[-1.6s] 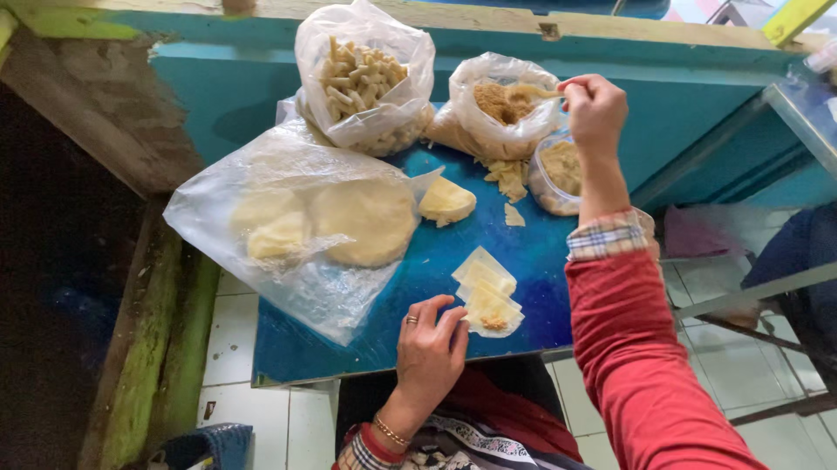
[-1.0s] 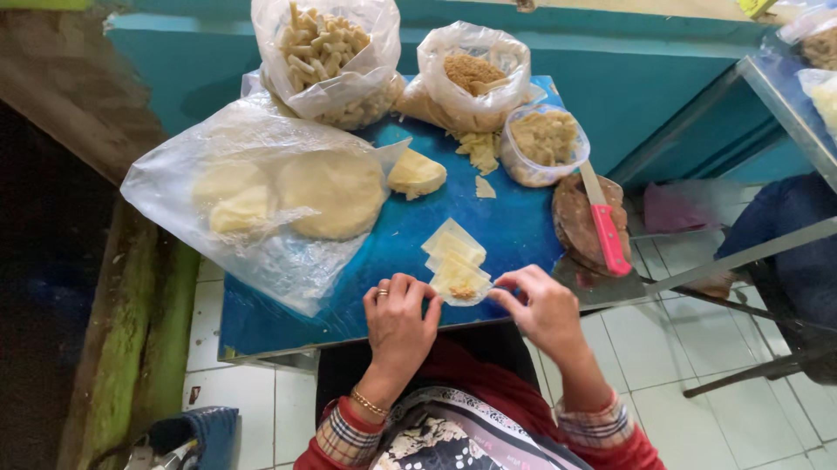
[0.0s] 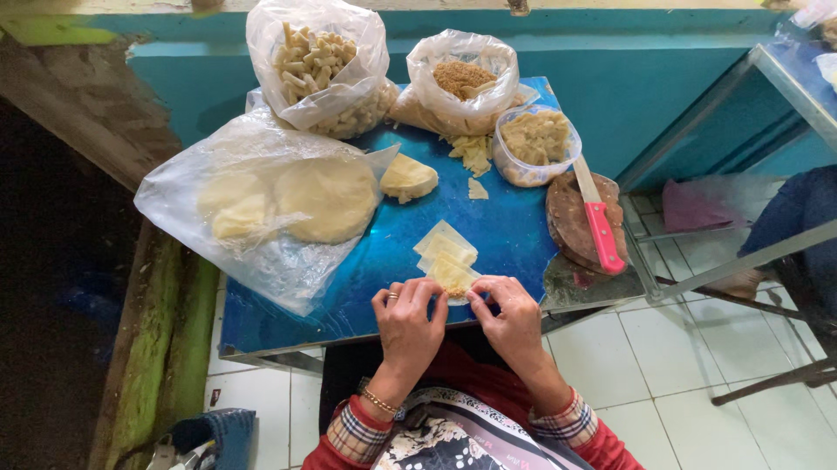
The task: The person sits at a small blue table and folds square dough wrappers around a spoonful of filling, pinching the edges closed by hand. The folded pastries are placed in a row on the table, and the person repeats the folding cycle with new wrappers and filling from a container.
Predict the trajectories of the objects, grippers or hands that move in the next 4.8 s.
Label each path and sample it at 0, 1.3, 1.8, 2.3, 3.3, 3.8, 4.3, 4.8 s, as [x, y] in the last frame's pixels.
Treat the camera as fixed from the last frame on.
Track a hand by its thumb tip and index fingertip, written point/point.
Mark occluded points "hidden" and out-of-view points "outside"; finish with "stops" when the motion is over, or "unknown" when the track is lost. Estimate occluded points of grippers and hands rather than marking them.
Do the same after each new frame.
left hand: [444, 295]/[438, 293] [450, 307]/[449, 287] [449, 304]/[447, 289] [452, 303]/[450, 300] [454, 287]/[447, 284] [455, 283]/[449, 286] [457, 287]/[452, 287] [461, 288]/[458, 289]

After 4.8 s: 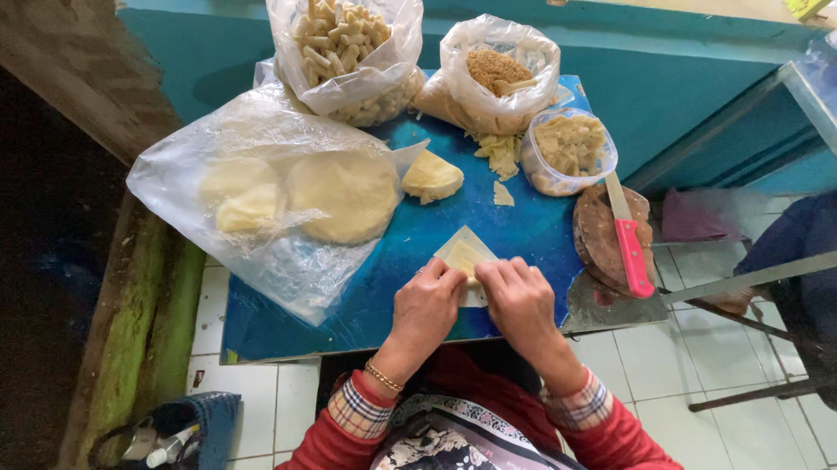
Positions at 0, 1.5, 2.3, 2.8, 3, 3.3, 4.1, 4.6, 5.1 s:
small pale spoon: [521, 85] [530, 89] [500, 218] [476, 271] [475, 271] [486, 266] [504, 156] [516, 80] [516, 80]
thin dough wrapper: hidden [499, 290] [472, 275] [471, 279] [472, 281] [476, 281] [475, 285] [463, 275] [463, 281]
left hand: [463, 282]/[460, 282] [476, 290]/[475, 290] [446, 268]/[447, 256] [456, 298]/[464, 280] [455, 297]/[467, 277] [460, 301]/[474, 284] [447, 293]/[439, 284] [445, 283]/[437, 280] [455, 289]/[454, 275]
right hand: [483, 281]/[478, 271] [532, 88]/[539, 86] [518, 215]/[511, 218] [489, 264]/[492, 258] [490, 265]/[493, 260] [505, 259]/[506, 256] [494, 67]/[507, 52] [484, 278]/[491, 275] [464, 291]/[472, 275]

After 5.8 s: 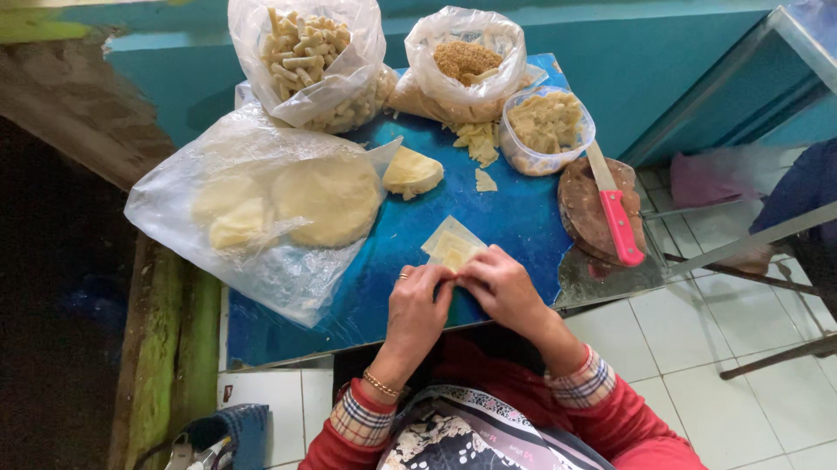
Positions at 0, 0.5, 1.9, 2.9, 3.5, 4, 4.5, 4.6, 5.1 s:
thin dough wrapper: [455, 270] [452, 265] [452, 253] [449, 262] [447, 272] [459, 302] [461, 293] [457, 291] [465, 298]
left hand: [451, 281]/[448, 278] [452, 269]/[443, 266] [448, 256]/[443, 257] [443, 261]/[445, 255] [438, 231]/[435, 228] [451, 268]/[448, 253] [457, 300]/[448, 263] [457, 299]/[448, 273] [461, 309]/[452, 311]
right hand: [462, 282]/[461, 276] [464, 276]/[462, 269] [461, 251]/[460, 247] [460, 269]/[456, 256] [461, 285]/[451, 279] [467, 305]/[468, 296] [483, 268]/[486, 261] [467, 308]/[469, 296] [473, 304]/[473, 299]

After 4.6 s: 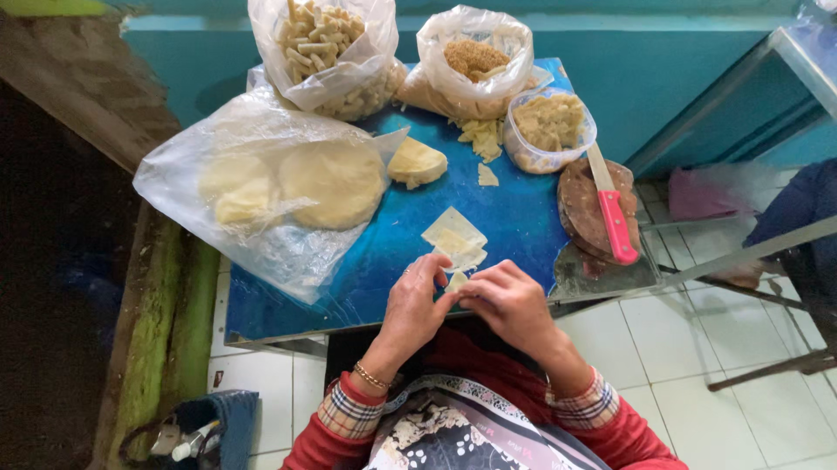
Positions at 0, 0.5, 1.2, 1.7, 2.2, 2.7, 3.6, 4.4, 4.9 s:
small pale spoon: [494, 70] [494, 70] [494, 70] [494, 70] [494, 70] [494, 70] [494, 70] [502, 73] [512, 68]
thin dough wrapper: [456, 285] [464, 292] [469, 296] [468, 296] hidden hidden hidden hidden hidden
left hand: [455, 294]/[447, 268] [459, 303]/[450, 305] [459, 301]/[457, 299] [461, 293]/[456, 296] [454, 301]/[448, 285] [460, 304]/[455, 284] [446, 284]/[446, 255] [455, 289]/[451, 266] [443, 285]/[451, 267]
right hand: [465, 302]/[467, 290] [471, 299]/[471, 293] [472, 305]/[479, 294] [466, 308]/[467, 287] [345, 16]/outside [538, 149]/[552, 136] [500, 250]/[464, 243] [512, 71]/[522, 54] [542, 61]/[539, 67]

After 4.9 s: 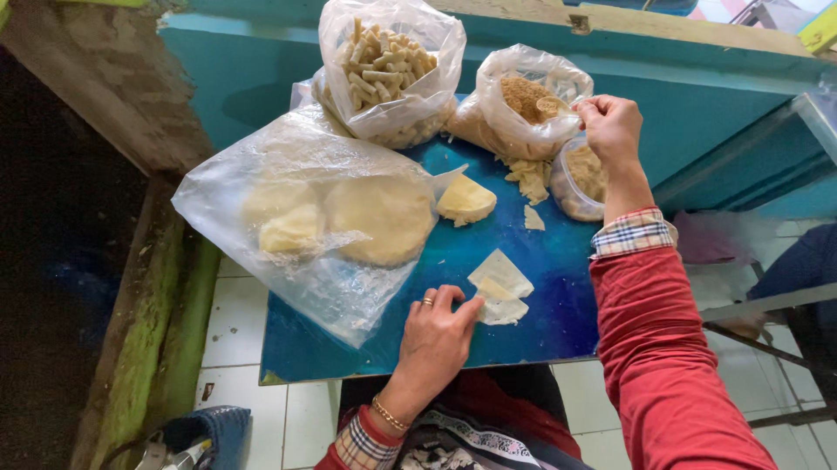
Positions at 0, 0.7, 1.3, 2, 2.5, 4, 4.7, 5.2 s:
small pale spoon: [556, 106] [504, 278] [500, 289] [499, 290] [534, 241] [539, 102] stops
thin dough wrapper: [501, 305] [490, 296] [492, 298] [496, 299] [495, 301] [496, 288] [479, 298] [488, 297]
left hand: [471, 319]/[480, 301] [462, 296]/[471, 282] [473, 309]/[483, 294] [479, 312]/[489, 299] [468, 307]/[471, 296] [488, 297]/[488, 287] [470, 309]/[473, 302] [474, 307]/[473, 309]
right hand: [580, 99]/[575, 105] [529, 274]/[513, 264] [508, 289]/[507, 279] [514, 287]/[512, 279] [555, 241]/[544, 240] [509, 288]/[499, 289] [484, 295]/[492, 294] [505, 297]/[514, 291]

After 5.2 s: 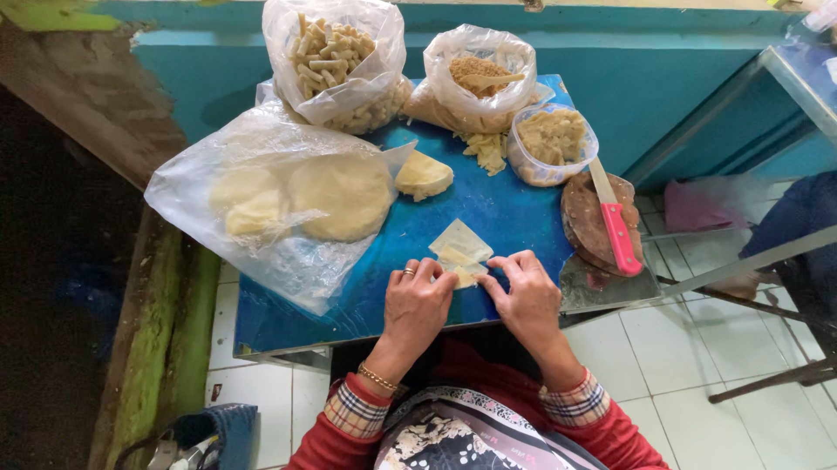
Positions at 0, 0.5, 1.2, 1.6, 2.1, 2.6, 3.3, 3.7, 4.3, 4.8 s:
thin dough wrapper: [464, 274] [463, 272] [449, 273] [446, 269] [446, 268] [447, 273] [453, 288] stops
left hand: [450, 285]/[449, 287] [453, 283]/[451, 287] [435, 281]/[431, 276] [431, 275]/[425, 274] [442, 281]/[437, 268] [443, 285]/[441, 272] [448, 305]/[450, 304] [447, 297]/[444, 293] [447, 295]/[445, 285] [450, 294]/[449, 279]
right hand: [481, 274]/[490, 268] [476, 282]/[481, 272] [468, 286]/[462, 275] [460, 288]/[453, 275] [456, 289]/[451, 278] [452, 290]/[450, 278] [460, 302]/[464, 294] [459, 302]/[462, 297] [458, 297]/[461, 291] [464, 293]/[466, 288]

